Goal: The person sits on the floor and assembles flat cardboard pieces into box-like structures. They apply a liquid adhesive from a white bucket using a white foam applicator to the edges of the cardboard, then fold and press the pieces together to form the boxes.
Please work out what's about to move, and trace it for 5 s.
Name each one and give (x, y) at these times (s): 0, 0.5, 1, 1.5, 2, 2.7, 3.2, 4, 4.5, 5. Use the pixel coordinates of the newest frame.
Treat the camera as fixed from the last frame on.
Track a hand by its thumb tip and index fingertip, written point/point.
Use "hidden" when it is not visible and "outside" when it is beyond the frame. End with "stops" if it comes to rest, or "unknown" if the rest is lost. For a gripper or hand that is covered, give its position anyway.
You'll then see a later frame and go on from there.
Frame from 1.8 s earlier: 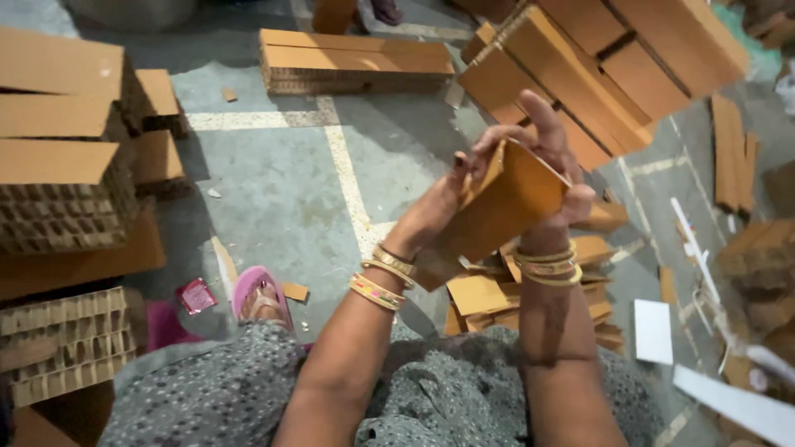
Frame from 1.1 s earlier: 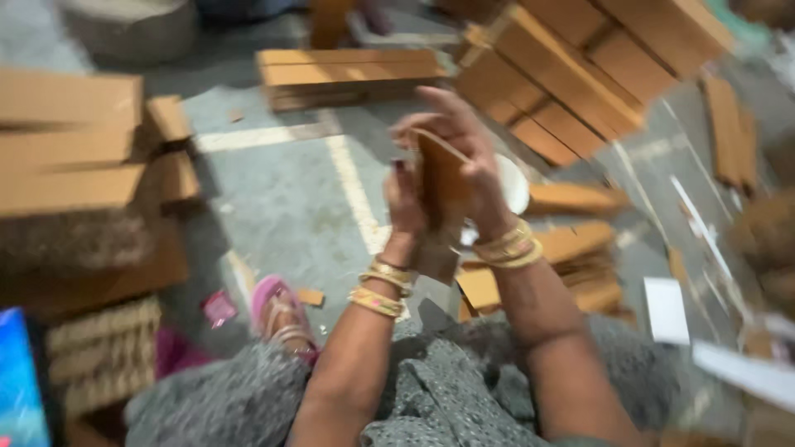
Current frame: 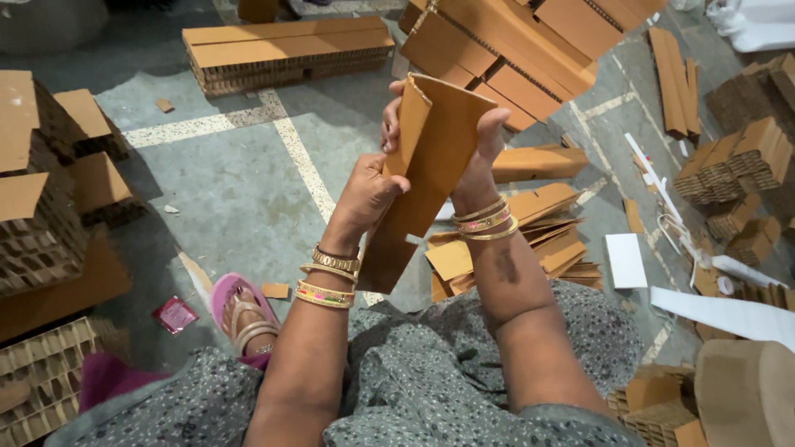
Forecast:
notched folded cardboard strip: (422, 180) (421, 179) (413, 142) (440, 164) (457, 150) (368, 96) (461, 121) (479, 151) (461, 147) (447, 147)
left hand: (410, 179)/(418, 169) (418, 167)/(415, 160) (423, 153)/(408, 148) (453, 175)/(442, 152) (452, 192)/(460, 158) (309, 92)/(331, 57) (360, 112)/(387, 92) (482, 158)/(464, 125) (467, 153)/(445, 125) (464, 143)/(436, 130)
right hand: (517, 116)/(397, 97) (512, 121)/(392, 92) (430, 125)/(456, 80) (494, 97)/(518, 88) (573, 85)/(550, 33) (552, 172)/(533, 130) (618, 184)/(613, 131) (487, 161)/(484, 128) (470, 153)/(469, 140) (466, 145)/(465, 140)

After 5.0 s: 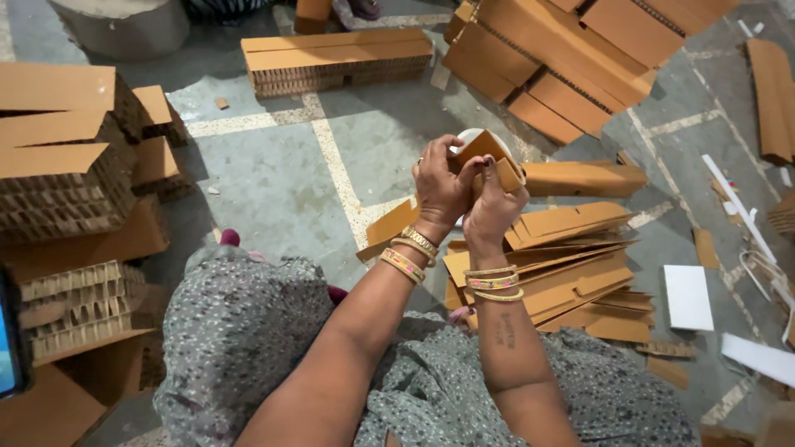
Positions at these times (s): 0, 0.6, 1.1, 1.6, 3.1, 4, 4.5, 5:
notched folded cardboard strip: (470, 161) (459, 147) (447, 151) (445, 143) (418, 138) (349, 128) (390, 117) (420, 95)
left hand: (486, 159)/(461, 143) (443, 141)/(439, 125) (435, 144)/(428, 149) (417, 151)/(418, 142) (375, 154)/(387, 165) (335, 169)/(340, 163) (391, 188)/(365, 162) (426, 152)/(394, 135)
right hand: (490, 161)/(491, 156) (455, 172)/(456, 159) (448, 170)/(455, 164) (445, 171)/(446, 163) (405, 186)/(408, 180) (370, 203)/(365, 187) (380, 200)/(378, 184) (407, 172)/(403, 162)

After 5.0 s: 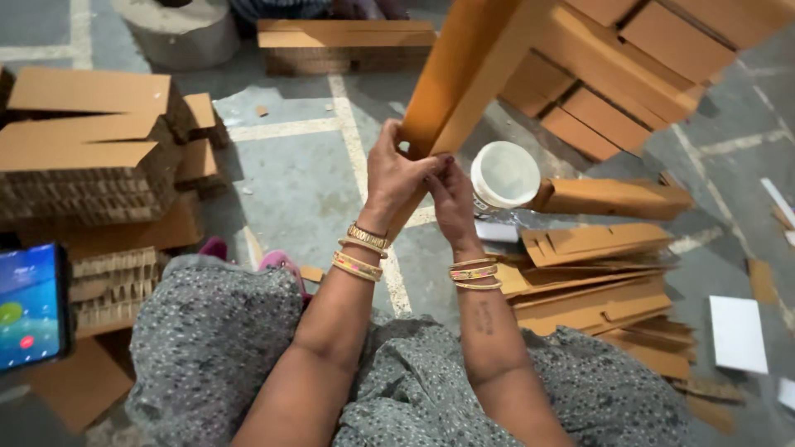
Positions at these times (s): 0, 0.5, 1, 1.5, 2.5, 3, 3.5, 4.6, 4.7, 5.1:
notched folded cardboard strip: (450, 99) (458, 118) (444, 120) (456, 120) (423, 114) (420, 112) (400, 108) (362, 113) (365, 114) (396, 149)
left hand: (445, 155)/(418, 134) (468, 141)/(443, 130) (465, 141)/(432, 103) (468, 166)/(438, 109) (445, 154)/(402, 91) (437, 150)/(401, 82) (415, 130)/(373, 70) (388, 139)/(336, 113) (392, 141)/(340, 116) (360, 120)/(314, 118)
right hand: (428, 174)/(426, 163) (454, 162)/(457, 153) (446, 181)/(443, 169) (455, 172)/(458, 167) (438, 182)/(435, 171) (429, 208)/(422, 194) (417, 200)/(414, 193) (401, 213)/(399, 195) (402, 214)/(399, 199) (396, 208)/(392, 201)

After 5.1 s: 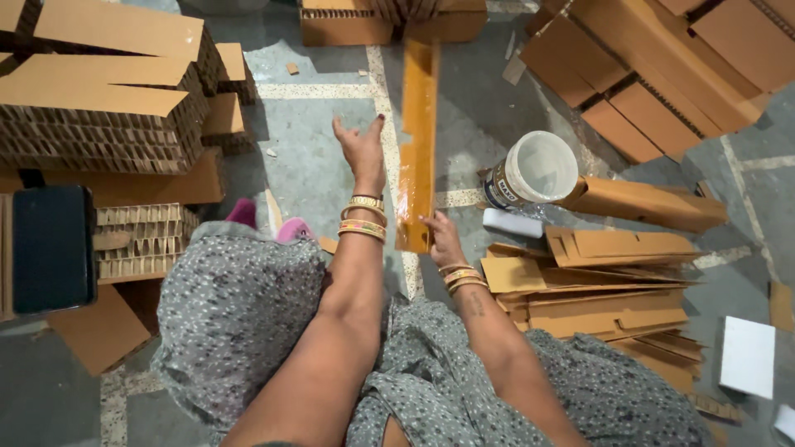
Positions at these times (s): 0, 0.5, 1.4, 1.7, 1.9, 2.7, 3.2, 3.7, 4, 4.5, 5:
notched folded cardboard strip: hidden hidden hidden hidden hidden hidden hidden hidden (554, 332) (540, 337) (574, 294)
left hand: (383, 119)/(335, 116) (361, 111)/(323, 114) (380, 139)/(383, 137) (452, 155)/(450, 154) (468, 164)/(465, 164) (504, 210)/(502, 208) (538, 208)/(544, 213) (513, 174)/(574, 190) (487, 161)/(551, 168) (477, 155)/(543, 160) (495, 172)/(524, 174)
right hand: (420, 211)/(416, 201) (388, 199)/(386, 196) outside outside outside outside (609, 313)/(611, 303) (553, 318)/(549, 316) (545, 308)/(542, 308) (540, 308)/(539, 309) (559, 276)/(573, 270)

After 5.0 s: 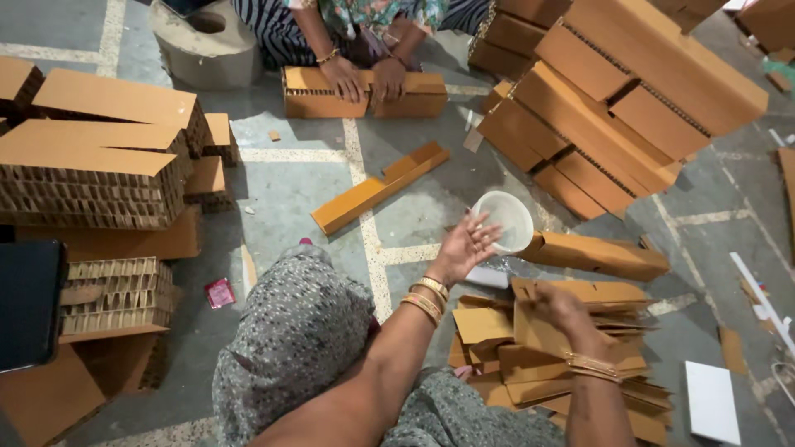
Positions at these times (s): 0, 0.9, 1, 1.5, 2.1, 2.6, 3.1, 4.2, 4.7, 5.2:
notched folded cardboard strip: (544, 325) (462, 237) (461, 243) (457, 255) (471, 274) (466, 279) (438, 359) stops
left hand: (468, 212)/(491, 214) (468, 183)/(482, 171) (461, 177)/(474, 171) (467, 193)/(453, 164) (491, 207)/(495, 189) (497, 212)/(502, 181) (487, 204)/(488, 181) (432, 180)/(435, 162) (368, 182)/(346, 157) (129, 229)/(105, 215)
right hand: (529, 307)/(541, 301) (507, 191)/(497, 194) (499, 191)/(481, 183) (471, 202)/(462, 160) (524, 181)/(517, 157) (506, 186)/(500, 165) (504, 189)/(496, 168) (452, 214)/(448, 179) (416, 186)/(399, 189) (337, 183)/(201, 201)

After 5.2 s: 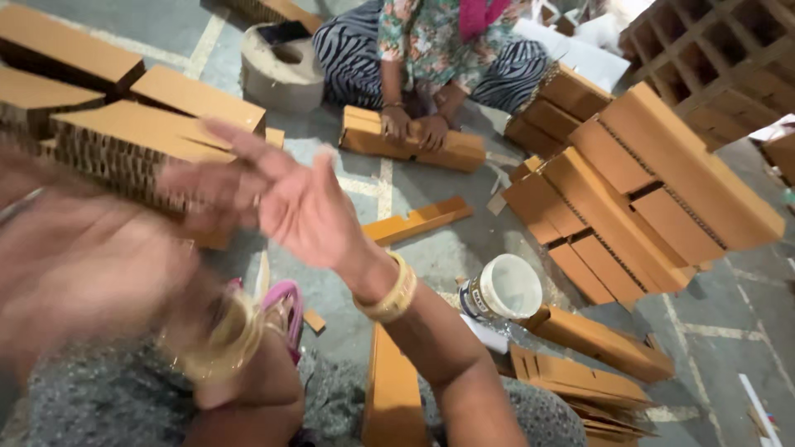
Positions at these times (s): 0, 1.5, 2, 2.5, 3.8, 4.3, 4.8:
notched folded cardboard strip: (393, 391) (393, 391) (393, 391) (393, 391) (397, 330) (486, 213) (461, 231)
left hand: (165, 174)/(151, 162) (423, 231)/(423, 213) (487, 255)/(485, 216) (452, 228)/(470, 229) (486, 221)/(502, 207) (420, 209)/(432, 211) (428, 240)/(447, 252)
right hand: (329, 143)/(224, 134) (412, 250)/(402, 224) (489, 243)/(463, 222) (456, 245)/(458, 230) (437, 284)/(430, 278) (458, 260)/(456, 254) (467, 245)/(464, 250)

